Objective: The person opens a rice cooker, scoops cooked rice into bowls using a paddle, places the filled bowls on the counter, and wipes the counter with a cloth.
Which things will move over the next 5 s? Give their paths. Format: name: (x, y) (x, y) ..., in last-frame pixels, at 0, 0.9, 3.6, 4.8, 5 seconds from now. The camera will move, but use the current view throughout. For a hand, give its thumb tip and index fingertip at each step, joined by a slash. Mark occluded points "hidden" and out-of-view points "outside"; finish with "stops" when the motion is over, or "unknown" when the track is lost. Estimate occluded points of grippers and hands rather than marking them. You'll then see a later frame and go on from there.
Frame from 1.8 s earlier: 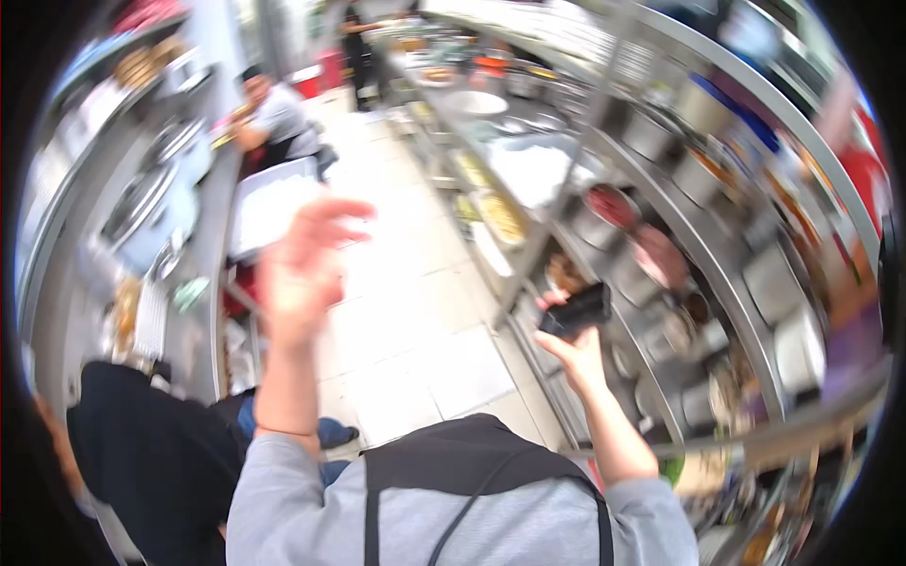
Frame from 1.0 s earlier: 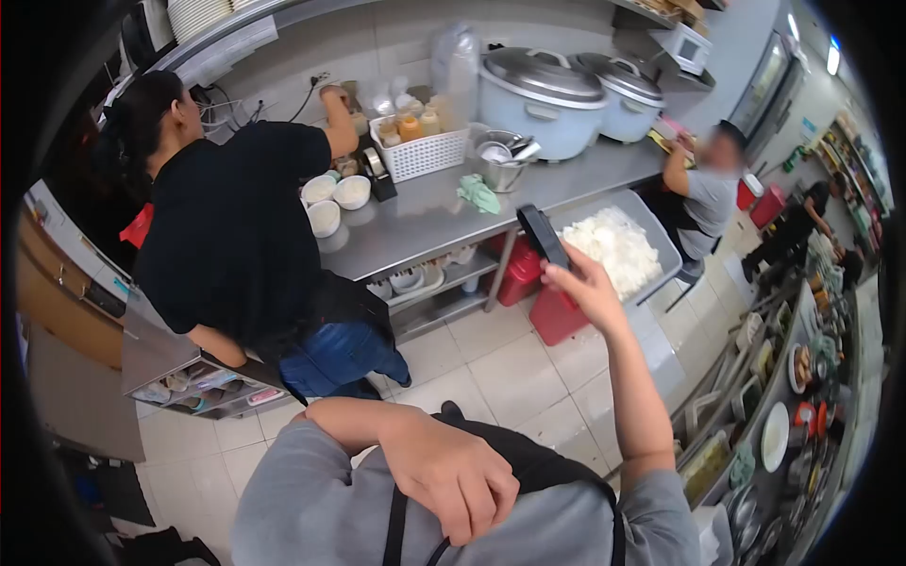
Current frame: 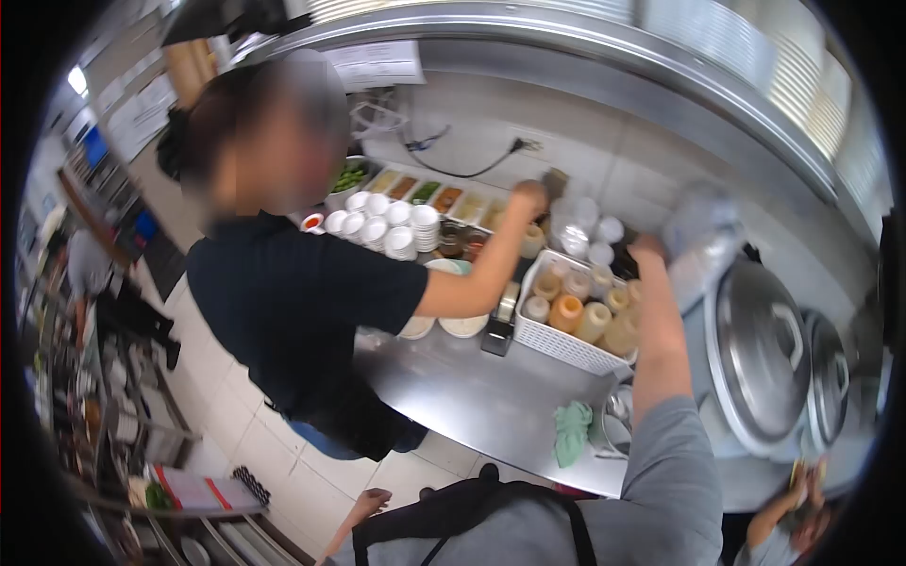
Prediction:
left hand: (389, 494)/(389, 494) (345, 538)/(349, 538) unknown
right hand: (630, 245)/(640, 242) (437, 437)/(445, 389) unknown

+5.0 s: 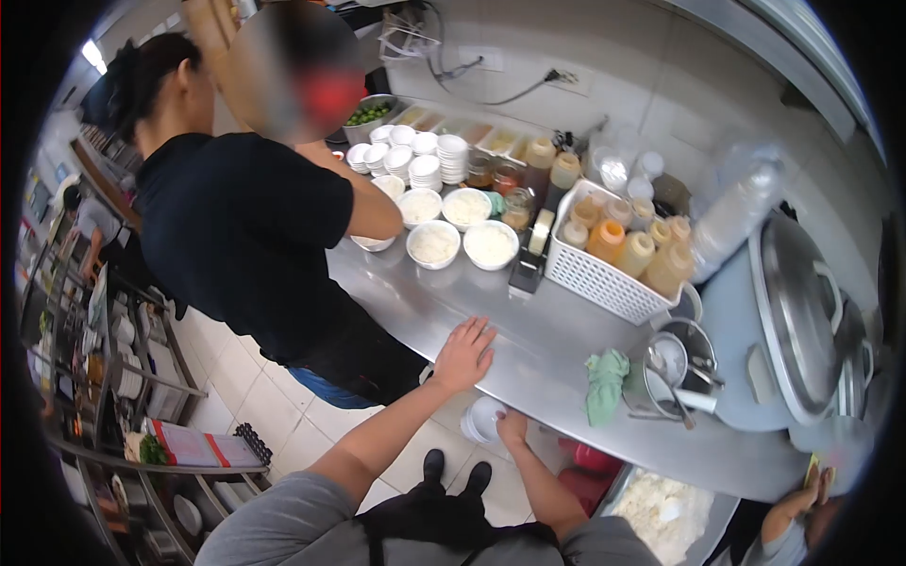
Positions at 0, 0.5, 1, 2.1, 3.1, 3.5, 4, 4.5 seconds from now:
large steel rice cooker lid: (800, 314) (800, 314) (800, 314) (800, 314) (851, 326) (845, 349) (860, 342) (860, 342)
white plastic rice paddle: (689, 398) (689, 398) (689, 398) (738, 372) (882, 291) (875, 318) (883, 292) (829, 365)
small white bowl: (487, 417) (555, 393) (581, 310) (592, 314) (592, 314) (592, 314) (592, 314) (601, 319)
small white bowl: (477, 426) (552, 412) (580, 319) (615, 323) stops
left hand: (491, 353)/(494, 330) (493, 353)/(498, 334) (492, 352)/(497, 331) (629, 305)/(633, 299) (631, 296)/(630, 295) (618, 294)/(616, 292) (564, 281)/(558, 274) (571, 311)/(566, 302)
right hand: (499, 414)/(503, 404) (579, 388)/(581, 376) (606, 311)/(611, 307) (758, 377)/(758, 372) (877, 297)/(879, 300) (869, 322)/(869, 326) (876, 306)/(881, 303) (832, 370)/(830, 371)

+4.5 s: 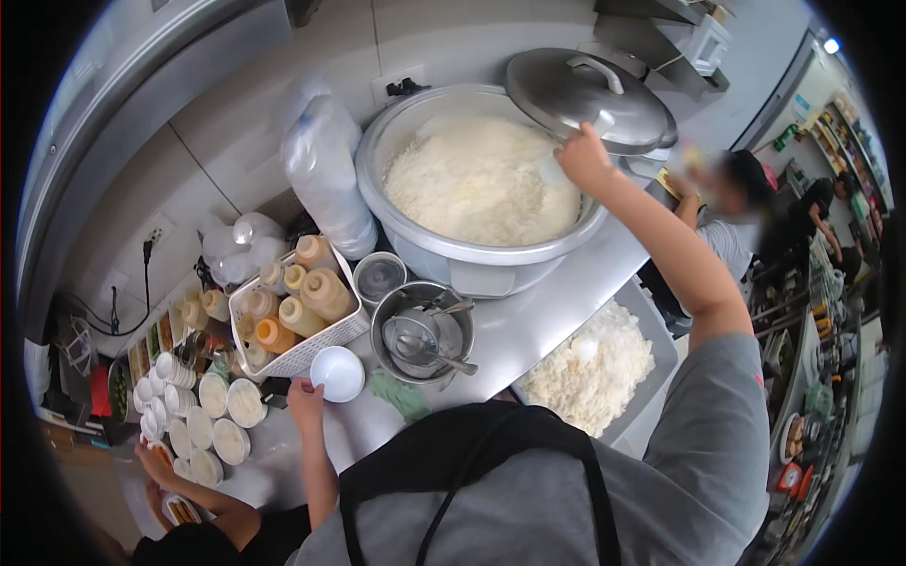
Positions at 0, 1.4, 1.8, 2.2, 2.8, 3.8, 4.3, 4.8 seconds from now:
white plastic rice paddle: (563, 157) (605, 152) (596, 165) (540, 143) (517, 194) (522, 159) (488, 107) (478, 203)
small white bowl: (335, 374) (335, 370) (332, 370) (327, 372) (304, 355) (402, 177) (434, 157) (381, 159)
left hand: (320, 386)/(311, 386) (314, 377)/(305, 375) (309, 381)/(301, 377) (302, 388)/(294, 383) (301, 377)/(303, 354) (364, 164)/(393, 154) (390, 155)/(427, 138) (341, 159)/(379, 145)
right hand: (572, 159)/(570, 161) (570, 169)/(570, 171) (564, 186)/(562, 187) (541, 153)/(541, 152) (522, 206)/(523, 206) (529, 165)/(517, 159) (490, 117)/(468, 102) (490, 200)/(480, 198)

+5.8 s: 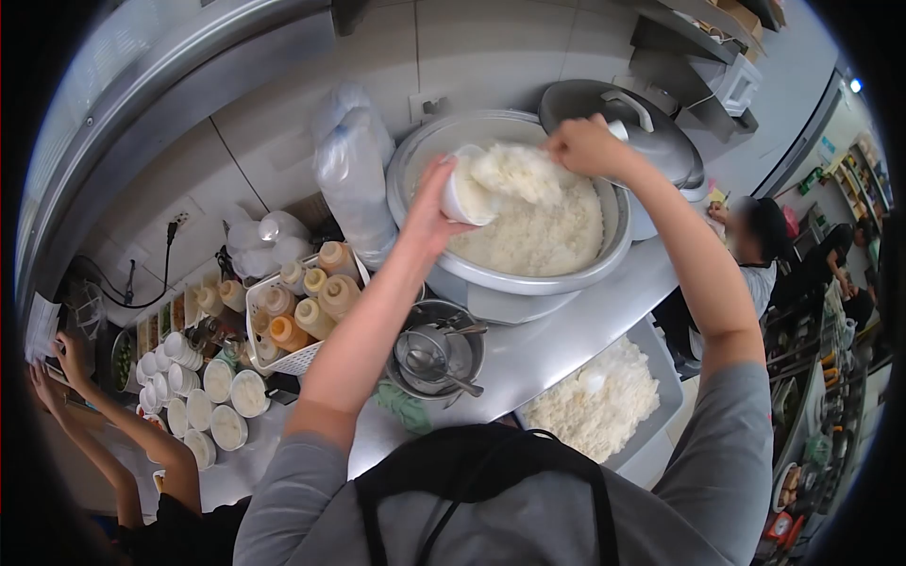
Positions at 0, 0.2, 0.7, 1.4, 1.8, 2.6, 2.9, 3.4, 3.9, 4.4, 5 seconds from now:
white plastic rice paddle: (545, 160) (542, 120) (530, 157) (549, 147) (570, 128) (552, 134) (539, 143) (517, 159) (547, 134) (529, 167) (516, 146)
small white bowl: (469, 190) (491, 179) (486, 165) (489, 168) (498, 165) (482, 159) (485, 162) (469, 151) (447, 160) (256, 398) (272, 435)
left hand: (441, 158)/(458, 159) (461, 163)/(494, 157) (451, 162)/(486, 146) (454, 150)/(488, 146) (457, 150)/(492, 144) (443, 152)/(482, 144) (445, 155)/(482, 144) (434, 154)/(460, 138) (399, 166)/(434, 145) (231, 416)/(247, 380) (271, 462)/(286, 451)
right hand: (555, 161)/(552, 163) (523, 155)/(523, 154) (574, 191)/(530, 155) (591, 161)/(553, 151) (598, 154)/(565, 129) (565, 164)/(552, 133) (548, 171)/(536, 141) (516, 194)/(511, 164) (540, 165)/(548, 148) (540, 179)/(541, 173) (527, 145)/(521, 139)

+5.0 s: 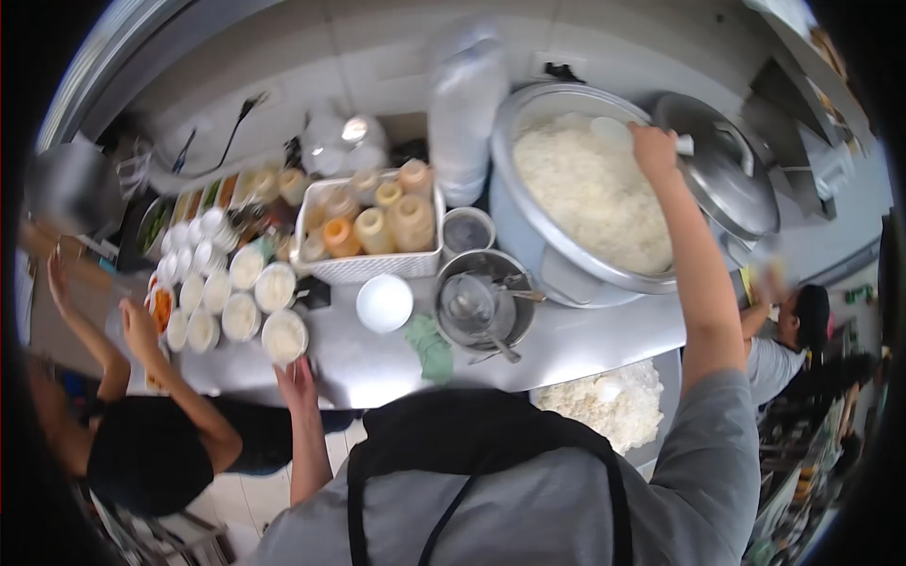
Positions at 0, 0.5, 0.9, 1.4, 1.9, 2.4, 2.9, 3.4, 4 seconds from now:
white plastic rice paddle: (628, 136) (606, 111) (586, 123) (565, 159) (577, 177) (554, 192) (637, 143) (654, 129) (650, 242)
small white bowl: (384, 303) (390, 298) (383, 304) (399, 298) (461, 201) (473, 173) (567, 151) (595, 152) hidden
left hand: (274, 363)/(293, 357) (380, 306)/(373, 313) (372, 327)/(367, 310) (383, 327)/(387, 300) (434, 228)/(455, 212) (410, 168)/(456, 165) (534, 118)/(553, 129) (556, 120)/(587, 132) unknown
right hand: (640, 140)/(635, 131) (603, 112)/(604, 113) (595, 129)/(594, 129) (568, 157)/(557, 149) (588, 186)/(578, 177) (566, 193)/(562, 196) (643, 156)/(647, 167) (681, 155)/(667, 137) (659, 249)/(655, 247)

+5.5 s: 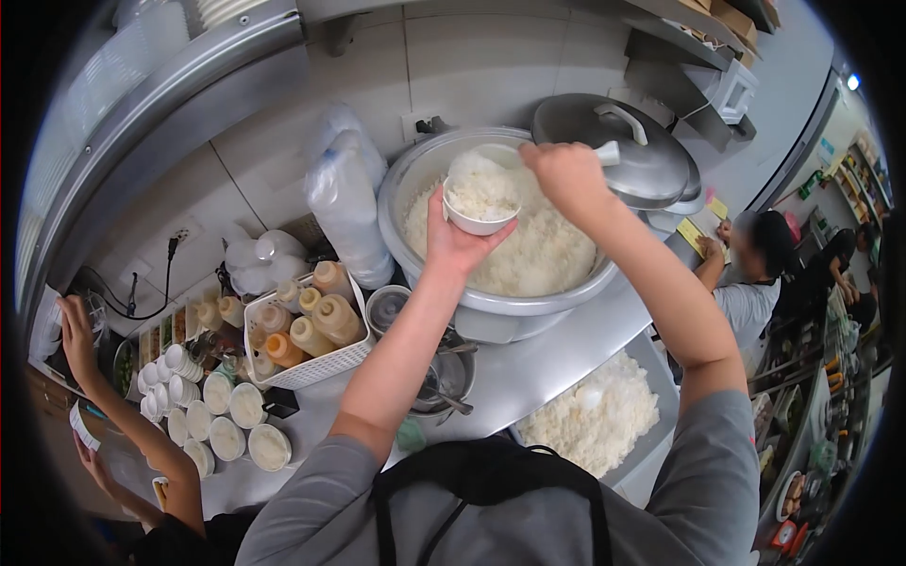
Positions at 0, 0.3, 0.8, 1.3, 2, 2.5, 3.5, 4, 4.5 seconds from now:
white plastic rice paddle: (521, 156) (516, 163) (520, 150) (524, 136) (494, 178) (482, 190) (473, 186) hidden (370, 331)
small white bowl: (481, 200) (473, 192) (473, 197) (478, 204) (464, 205) (444, 220) (334, 294) (311, 440) (311, 432)
left hand: (440, 185)/(477, 178) (434, 178)/(472, 169) (434, 180)/(473, 176) (437, 179)/(476, 181) (423, 178)/(462, 179) (408, 198)/(455, 192) (285, 301)/(322, 266) (284, 449)/(303, 423) (291, 446)/(308, 429)
right hand: (544, 169)/(534, 160) (561, 180)/(531, 157) (568, 173)/(529, 156) (549, 169)/(521, 147) (536, 194)/(484, 186) (528, 195)/(472, 194) (483, 210)/(473, 181) unknown

